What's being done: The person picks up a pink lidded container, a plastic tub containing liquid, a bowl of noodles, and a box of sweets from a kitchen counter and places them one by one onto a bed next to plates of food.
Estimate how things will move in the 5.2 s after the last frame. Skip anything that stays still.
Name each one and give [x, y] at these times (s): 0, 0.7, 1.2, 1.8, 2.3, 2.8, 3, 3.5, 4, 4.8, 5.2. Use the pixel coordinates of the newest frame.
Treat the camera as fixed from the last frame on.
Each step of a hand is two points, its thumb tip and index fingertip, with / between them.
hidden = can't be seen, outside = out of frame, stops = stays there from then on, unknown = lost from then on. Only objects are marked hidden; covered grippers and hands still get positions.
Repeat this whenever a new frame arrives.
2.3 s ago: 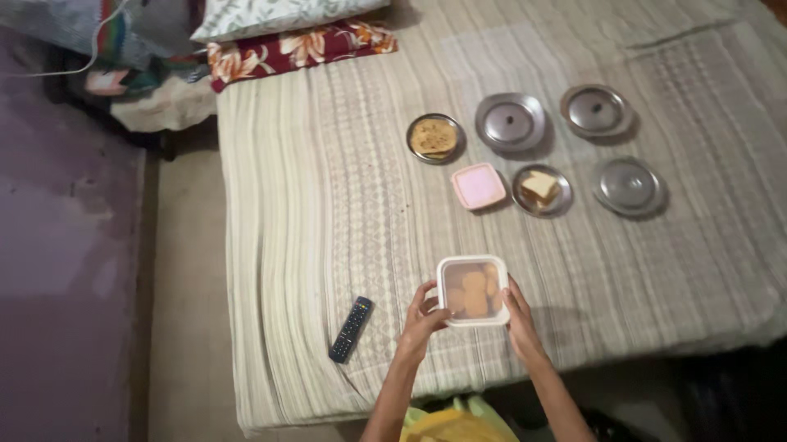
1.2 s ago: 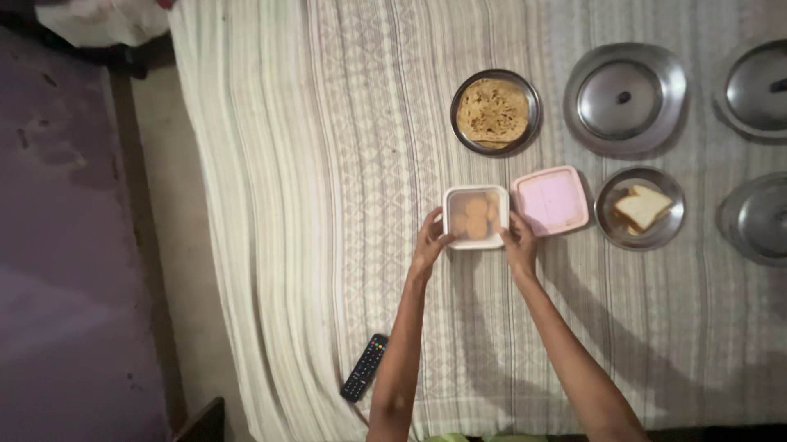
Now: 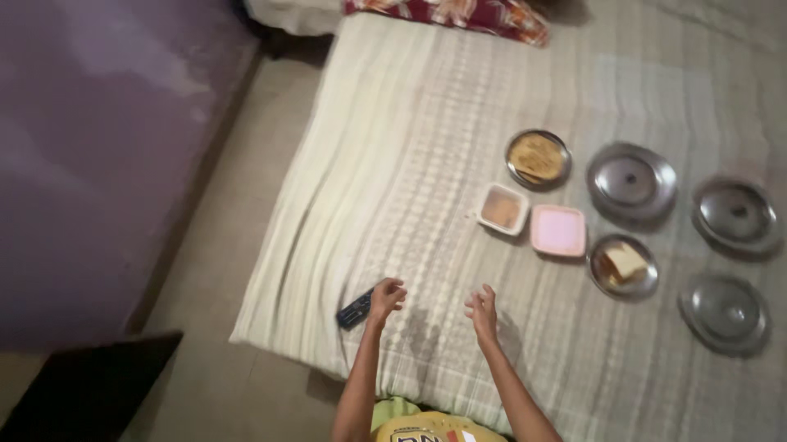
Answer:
left hand: [407, 287]/[406, 278] [205, 378]/[203, 373] outside outside outside outside outside outside outside outside outside
right hand: [474, 286]/[485, 276] [272, 308]/[281, 292] [78, 437]/[90, 422] outside outside outside outside outside outside outside outside

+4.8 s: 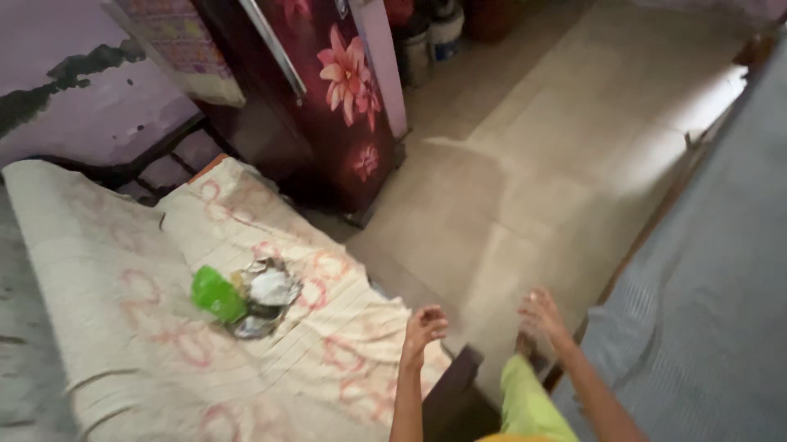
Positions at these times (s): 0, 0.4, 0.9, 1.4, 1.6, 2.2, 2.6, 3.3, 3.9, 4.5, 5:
square plastic tub with fine orange contents: hidden hidden hidden outside outside outside outside outside outside outside [469, 76]
left hand: [444, 321]/[439, 310] [506, 231]/[500, 224] [502, 157]/[499, 155] [482, 75]/[478, 73] [472, 53]/[468, 52] [425, 2]/[419, 4] outside outside outside outside/[404, 2] [489, 82]/[489, 92]
right hand: [529, 291]/[529, 284] [570, 209]/[567, 208] [568, 139]/[566, 143] [547, 62]/[547, 66] [532, 43]/[530, 49] outside outside outside outside outside [451, 72]/[440, 86]

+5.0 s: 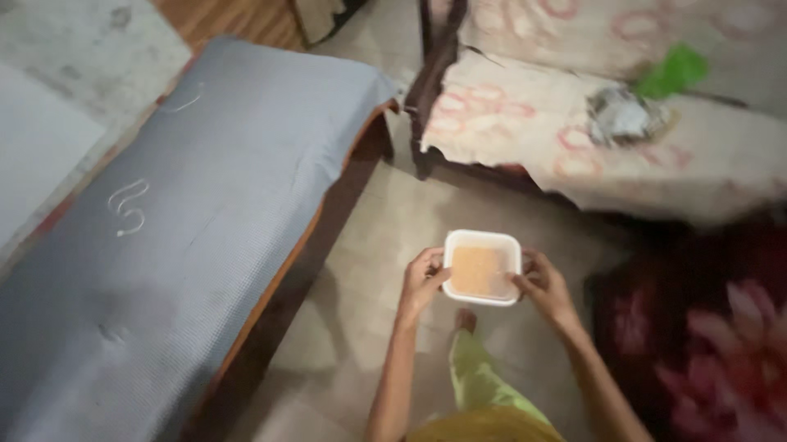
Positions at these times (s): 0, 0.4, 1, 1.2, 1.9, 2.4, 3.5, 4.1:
square plastic tub with fine orange contents: [481, 268] [427, 170] [365, 78] [342, 57] [342, 18] outside outside outside
left hand: [450, 270]/[446, 252] [404, 181]/[397, 171] [349, 91]/[344, 81] [326, 69]/[321, 61] [328, 28]/[323, 23] outside outside outside
right hand: [513, 277]/[520, 253] [451, 170]/[454, 151] [389, 87]/[394, 73] [363, 62]/[367, 49] [363, 25]/[362, 18] outside outside outside

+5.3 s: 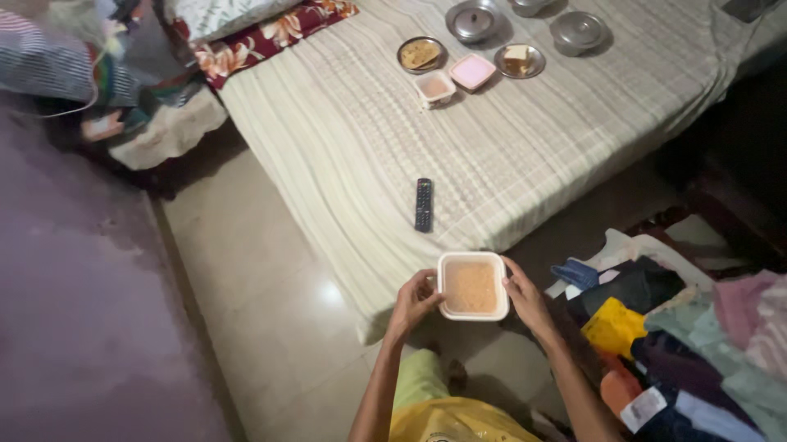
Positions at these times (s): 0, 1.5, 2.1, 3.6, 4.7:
square plastic tub with fine orange contents: [472, 286] [482, 117] [483, 109] hidden hidden
left hand: [442, 296]/[437, 274] [473, 143]/[462, 139] [465, 163]/[452, 153] outside outside
right hand: [503, 281]/[503, 260] [496, 117]/[498, 115] [530, 144]/[536, 135] outside outside

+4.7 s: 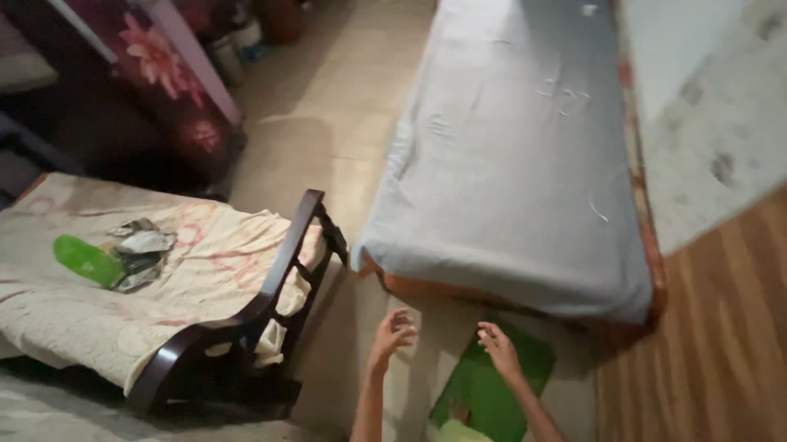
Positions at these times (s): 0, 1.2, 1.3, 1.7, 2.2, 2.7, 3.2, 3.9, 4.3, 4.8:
left hand: [413, 327]/[408, 310] [286, 179]/[282, 173] [287, 168]/[282, 161] [311, 114]/[306, 111] [313, 84]/[310, 82] [264, 43]/[260, 42] [218, 20]/[211, 19] outside outside outside
right hand: [477, 329]/[474, 318] [316, 166]/[315, 161] [319, 154]/[317, 149] [333, 106]/[332, 109] [337, 76]/[336, 80] [301, 34]/[301, 38] [246, 6]/[245, 10] outside outside outside

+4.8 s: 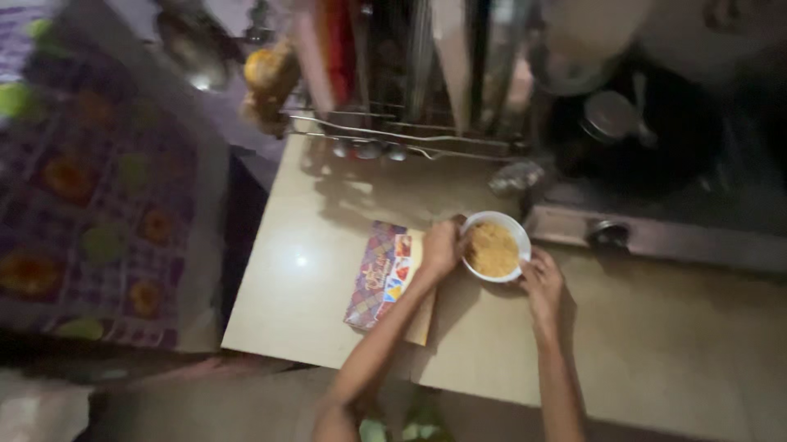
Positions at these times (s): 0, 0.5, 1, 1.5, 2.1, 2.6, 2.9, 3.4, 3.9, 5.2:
round white bowl of noodles: [494, 247] [447, 282] outside outside outside outside outside outside outside outside
left hand: [470, 239]/[466, 225] [411, 282]/[409, 258] outside outside outside outside outside outside outside outside
right hand: [522, 263]/[523, 250] [488, 282]/[490, 261] outside/[224, 428] outside outside outside outside outside outside outside

